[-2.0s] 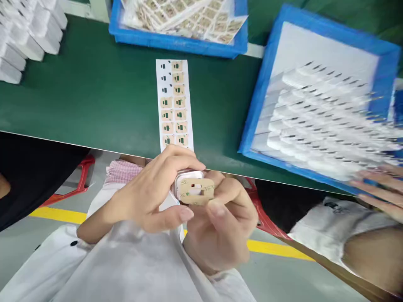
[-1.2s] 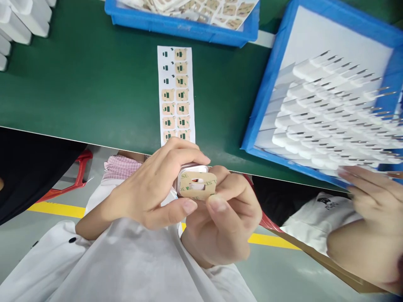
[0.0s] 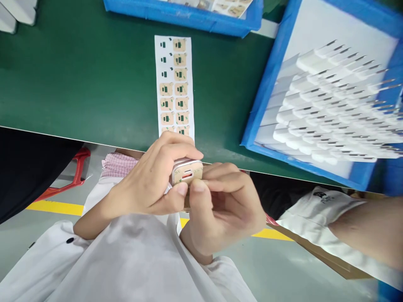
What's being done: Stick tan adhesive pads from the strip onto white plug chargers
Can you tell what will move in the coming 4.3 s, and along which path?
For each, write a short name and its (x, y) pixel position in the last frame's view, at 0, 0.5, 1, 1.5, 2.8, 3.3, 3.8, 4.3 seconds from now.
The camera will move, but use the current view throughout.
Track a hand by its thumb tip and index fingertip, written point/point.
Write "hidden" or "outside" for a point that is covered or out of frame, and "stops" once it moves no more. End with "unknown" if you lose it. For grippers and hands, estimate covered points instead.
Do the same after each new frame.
white plug charger: (186, 169) (182, 156) (180, 148) (178, 144) outside (387, 76) hidden hidden
tan adhesive pad: (188, 174) (183, 159) (179, 150) (175, 143) hidden hidden hidden hidden
left hand: (195, 188)/(206, 160) (159, 179)/(195, 150) (162, 169)/(184, 140) (174, 172)/(175, 126) (122, 111)/(128, 110) (126, 116)/(131, 116) (128, 117)/(134, 117) (166, 92)/(172, 72)
right hand: (192, 178)/(196, 195) (173, 161)/(183, 172) (197, 132)/(189, 157) (189, 124)/(195, 152) outside (391, 65)/(380, 71) outside outside/(305, 23)

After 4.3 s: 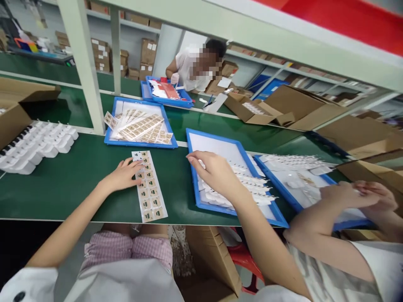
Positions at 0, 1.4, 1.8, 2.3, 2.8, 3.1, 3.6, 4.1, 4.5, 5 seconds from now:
white plug charger: hidden hidden hidden (9, 174) (21, 186) (92, 191) (160, 220) (166, 229) (159, 224) (158, 226)
tan adhesive pad: (142, 182) (141, 172) (151, 174) (148, 192) (151, 191) (158, 191) (179, 213) (192, 196) (165, 233) (163, 234)
left hand: (143, 180)/(146, 168) (143, 180)/(145, 163) (140, 177)/(141, 159) (26, 165)/(14, 160) (31, 176)/(21, 173) (99, 195)/(90, 184) (163, 239)/(163, 206) (173, 247)/(170, 217) (162, 251)/(167, 214) (162, 251)/(168, 218)
right hand: (191, 157)/(187, 161) (148, 173)/(145, 177) (155, 174)/(157, 181) (151, 194)/(152, 200) (153, 193)/(155, 198) (162, 195)/(162, 203) (182, 219)/(179, 233) (193, 204)/(194, 220) (171, 236)/(175, 253) (168, 234)/(172, 253)

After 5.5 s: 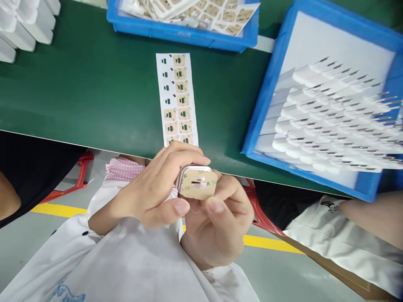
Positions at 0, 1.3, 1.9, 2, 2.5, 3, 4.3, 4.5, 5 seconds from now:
white plug charger: (191, 176) (188, 168) (173, 163) (174, 164) (178, 163) (162, 154) hidden hidden hidden
tan adhesive pad: (198, 184) (190, 171) (173, 164) (174, 165) (175, 164) (156, 155) hidden hidden hidden
left hand: (198, 212)/(216, 166) (197, 184)/(203, 156) (141, 164)/(183, 158) (142, 167)/(182, 159) (165, 181)/(181, 154) (150, 136)/(157, 144) (152, 102)/(156, 102) (166, 107)/(170, 84) (168, 115)/(176, 99)
right hand: (211, 190)/(206, 209) (196, 174)/(196, 191) (185, 154)/(181, 171) (189, 155)/(183, 172) (183, 145)/(182, 164) (195, 153)/(170, 158) outside (365, 116)/(336, 105) (168, 116)/(164, 104)

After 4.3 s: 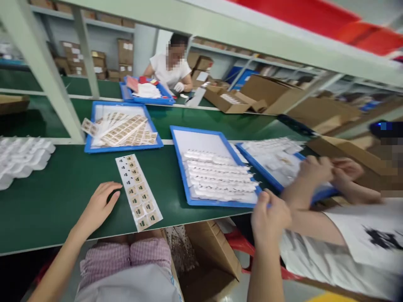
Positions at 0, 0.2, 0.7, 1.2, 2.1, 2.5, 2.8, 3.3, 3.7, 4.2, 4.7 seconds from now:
white plug charger: hidden hidden hidden hidden hidden hidden (18, 167) (54, 189) (140, 235) (134, 234) (131, 248)
tan adhesive pad: (134, 200) (134, 200) (134, 200) (134, 200) (134, 190) (133, 204) (134, 204) (141, 201) (156, 229) (154, 233) (141, 247)
left hand: (118, 190)/(122, 187) (129, 190)/(129, 174) (133, 193)/(136, 181) (133, 199)/(136, 185) (130, 197)/(133, 181) (27, 177)/(35, 160) (49, 171)/(46, 162) (62, 194)/(54, 185) (141, 252)/(139, 224) (143, 252)/(135, 224) (140, 280)/(141, 234)
right hand: (261, 188)/(254, 190) (202, 182)/(197, 177) (133, 194)/(128, 186) (134, 196)/(131, 191) (142, 189)/(144, 194) (136, 207)/(140, 211) (138, 205)/(141, 210) (144, 203)/(145, 211) (156, 233)/(157, 246) (158, 232)/(159, 246) (150, 248)/(152, 260)

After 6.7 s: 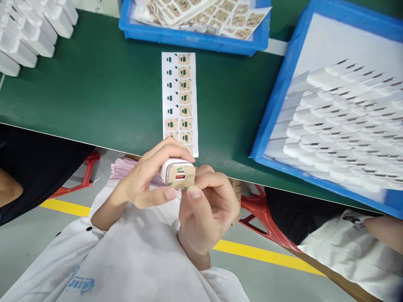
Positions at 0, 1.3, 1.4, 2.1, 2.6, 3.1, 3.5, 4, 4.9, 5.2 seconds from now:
white plug charger: (177, 173) (187, 170) (187, 170) (399, 200) outside hidden hidden hidden hidden hidden
tan adhesive pad: (181, 175) (188, 172) (188, 172) hidden hidden hidden hidden hidden hidden hidden
white plug charger: hidden hidden hidden hidden hidden hidden hidden hidden (47, 23) (43, 15)
tan adhesive pad: (171, 124) (171, 124) (171, 124) (171, 124) (171, 124) (171, 124) (171, 124) (170, 122) (184, 137) (187, 139)
left hand: (187, 204)/(194, 167) (174, 191)/(202, 162) (173, 189)/(200, 161) (200, 155)/(218, 142) (140, 111)/(144, 103) (169, 108)/(172, 93) (171, 127)/(178, 110) (170, 130)/(179, 110) (74, 47)/(69, 28) (71, 29)/(62, 11)
right hand: (189, 183)/(188, 195) (185, 158)/(197, 175) (195, 152)/(193, 173) outside outside (399, 143)/(358, 127) (176, 118)/(168, 112) (179, 116)/(177, 125) (187, 139)/(187, 145) (192, 141)/(190, 148)

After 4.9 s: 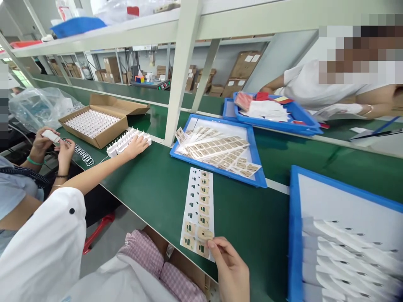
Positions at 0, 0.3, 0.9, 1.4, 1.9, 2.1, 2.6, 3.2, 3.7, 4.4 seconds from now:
white plug charger: (142, 143) (144, 142) (193, 250) (203, 267) (204, 269) (204, 268) (205, 266) (206, 266) (207, 265) (206, 262)
tan adhesive pad: (205, 235) (208, 238) (231, 282) (217, 297) (209, 286) (209, 285) (211, 283) (211, 282) stops
left hand: (148, 152)/(150, 145) (152, 148)/(151, 142) (198, 275)/(203, 241) (203, 298)/(214, 264) outside/(223, 278) outside/(223, 277) outside/(224, 276) outside/(224, 276) outside/(225, 275) outside/(223, 272)
right hand: (208, 238)/(209, 246) (213, 243)/(212, 250) (236, 287)/outside outside (218, 294)/outside (217, 290)/outside (218, 286)/outside (219, 285)/outside (219, 283)/outside (217, 281)/outside

